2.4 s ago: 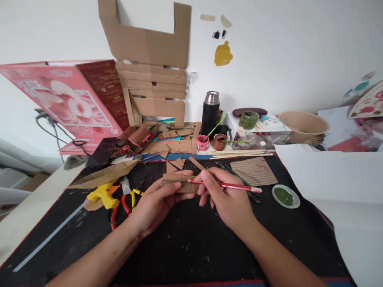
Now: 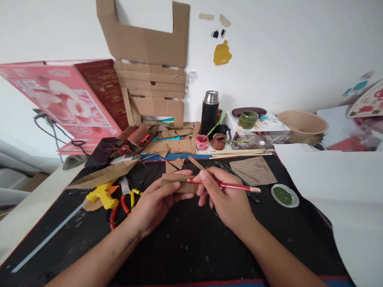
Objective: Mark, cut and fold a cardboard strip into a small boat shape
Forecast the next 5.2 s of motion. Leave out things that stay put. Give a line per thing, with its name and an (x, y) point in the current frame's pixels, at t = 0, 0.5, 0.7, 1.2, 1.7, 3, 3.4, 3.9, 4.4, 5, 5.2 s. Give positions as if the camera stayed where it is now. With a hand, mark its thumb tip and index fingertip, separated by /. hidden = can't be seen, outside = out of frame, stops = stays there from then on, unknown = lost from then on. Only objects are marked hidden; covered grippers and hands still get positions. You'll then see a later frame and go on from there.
red pencil: (224, 185) (224, 185) (225, 184) (224, 185) (228, 185) (235, 188) (234, 189) (232, 194) (214, 190) (201, 193) (203, 194)
long cardboard strip: (186, 186) (186, 186) (186, 186) (185, 186) (187, 185) (175, 180) (171, 178) (171, 178) (171, 183) (176, 181) (177, 182)
clear plastic ruler: (183, 185) (183, 185) (183, 185) (183, 185) (184, 184) (183, 178) (181, 177) (180, 178) (178, 180) stops
left hand: (181, 182)/(189, 172) (180, 182)/(190, 173) (181, 182)/(189, 172) (181, 182)/(189, 173) (180, 180)/(189, 172) (174, 174)/(180, 166) (172, 172)/(177, 162) (172, 172)/(178, 164) (177, 176)/(179, 167) (178, 175)/(180, 169) (176, 171)/(181, 169)
right hand: (199, 170)/(193, 184) (198, 170)/(194, 184) (201, 169)/(195, 183) (198, 170)/(193, 184) (203, 168)/(197, 183) (213, 168)/(202, 178) (213, 170)/(203, 176) (209, 173)/(202, 175) (195, 179)/(192, 171) (195, 188)/(189, 179) (196, 189)/(192, 182)

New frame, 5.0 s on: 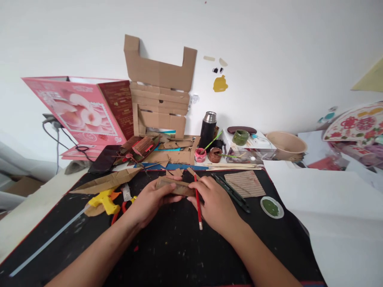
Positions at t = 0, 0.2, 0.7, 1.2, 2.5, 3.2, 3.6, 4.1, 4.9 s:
red pencil: (198, 202) (200, 202) (214, 202) (208, 202) (207, 203) (210, 202) (209, 204) (219, 199) (226, 186)
long cardboard strip: (181, 188) (181, 189) (176, 178) (179, 200) (179, 200) (179, 200) (179, 200) (179, 200) (189, 195)
clear plastic ruler: (181, 189) (181, 190) (192, 177) (188, 179) (181, 190) (178, 191) (179, 189) (177, 189) (176, 190)
left hand: (179, 184)/(181, 179) (178, 180)/(182, 179) (165, 172)/(165, 169) (176, 182)/(178, 179) (171, 211)/(176, 196) (174, 197)/(169, 208) (173, 194)/(173, 199) (173, 192)/(174, 196) (173, 204)/(172, 197)
right hand: (193, 197)/(188, 189) (193, 198)/(191, 191) (200, 184)/(196, 190) (196, 188)/(193, 191) (192, 192)/(188, 194) (194, 189)/(190, 194) (193, 190)/(188, 195) (199, 182)/(195, 187) (209, 170)/(205, 179)

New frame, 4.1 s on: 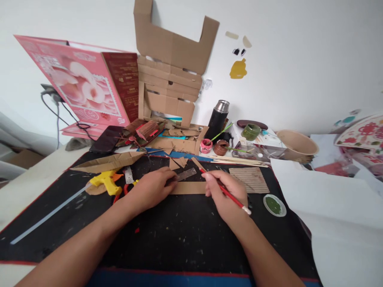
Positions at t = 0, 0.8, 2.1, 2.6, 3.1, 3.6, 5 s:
red pencil: (226, 192) (236, 180) (223, 187) (220, 189) (217, 191) (215, 193) (213, 187)
clear plastic ruler: (180, 177) (179, 178) (163, 186) (169, 175) (154, 176) (171, 187) (183, 191)
left hand: (176, 180)/(176, 184) (175, 191)/(174, 185) (179, 165)/(177, 172) (176, 161)/(173, 165) (161, 147)/(177, 153) (185, 173)/(177, 176) (184, 187)/(184, 183)
right hand: (207, 173)/(201, 177) (220, 162)/(213, 170) (205, 171)/(200, 179) (202, 174)/(198, 182) (199, 177)/(195, 184) (196, 179)/(194, 187) (196, 176)/(194, 183)

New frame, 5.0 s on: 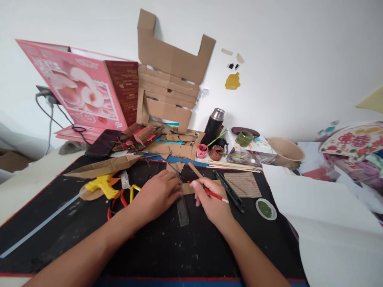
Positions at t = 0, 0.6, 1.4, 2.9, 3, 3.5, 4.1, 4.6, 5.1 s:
left hand: (180, 192)/(180, 188) (177, 202)/(184, 184) (174, 203)/(183, 184) (173, 204)/(182, 185) stops

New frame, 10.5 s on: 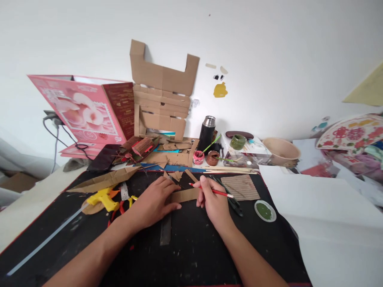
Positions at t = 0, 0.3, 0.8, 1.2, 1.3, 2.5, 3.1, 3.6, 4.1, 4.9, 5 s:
red pencil: (211, 191) (210, 191) (212, 191) (211, 193) (210, 191) (201, 196) stops
left hand: (179, 204)/(181, 191) (178, 204)/(180, 196) (176, 205)/(174, 195) (176, 205)/(174, 197) (176, 205)/(175, 196) (179, 205)/(183, 196) (179, 205)/(183, 198) (178, 206)/(183, 198) (179, 205)/(183, 198) (179, 204)/(186, 190) (176, 203)/(185, 188)
right hand: (201, 174)/(193, 188) (201, 174)/(192, 189) (201, 174)/(193, 188) (201, 176)/(193, 188) (201, 176)/(193, 189) (190, 187)/(188, 185) (189, 189)/(187, 189) (192, 187)/(188, 187) (193, 186)/(188, 187) (191, 191)/(189, 191) (194, 189)/(192, 190)

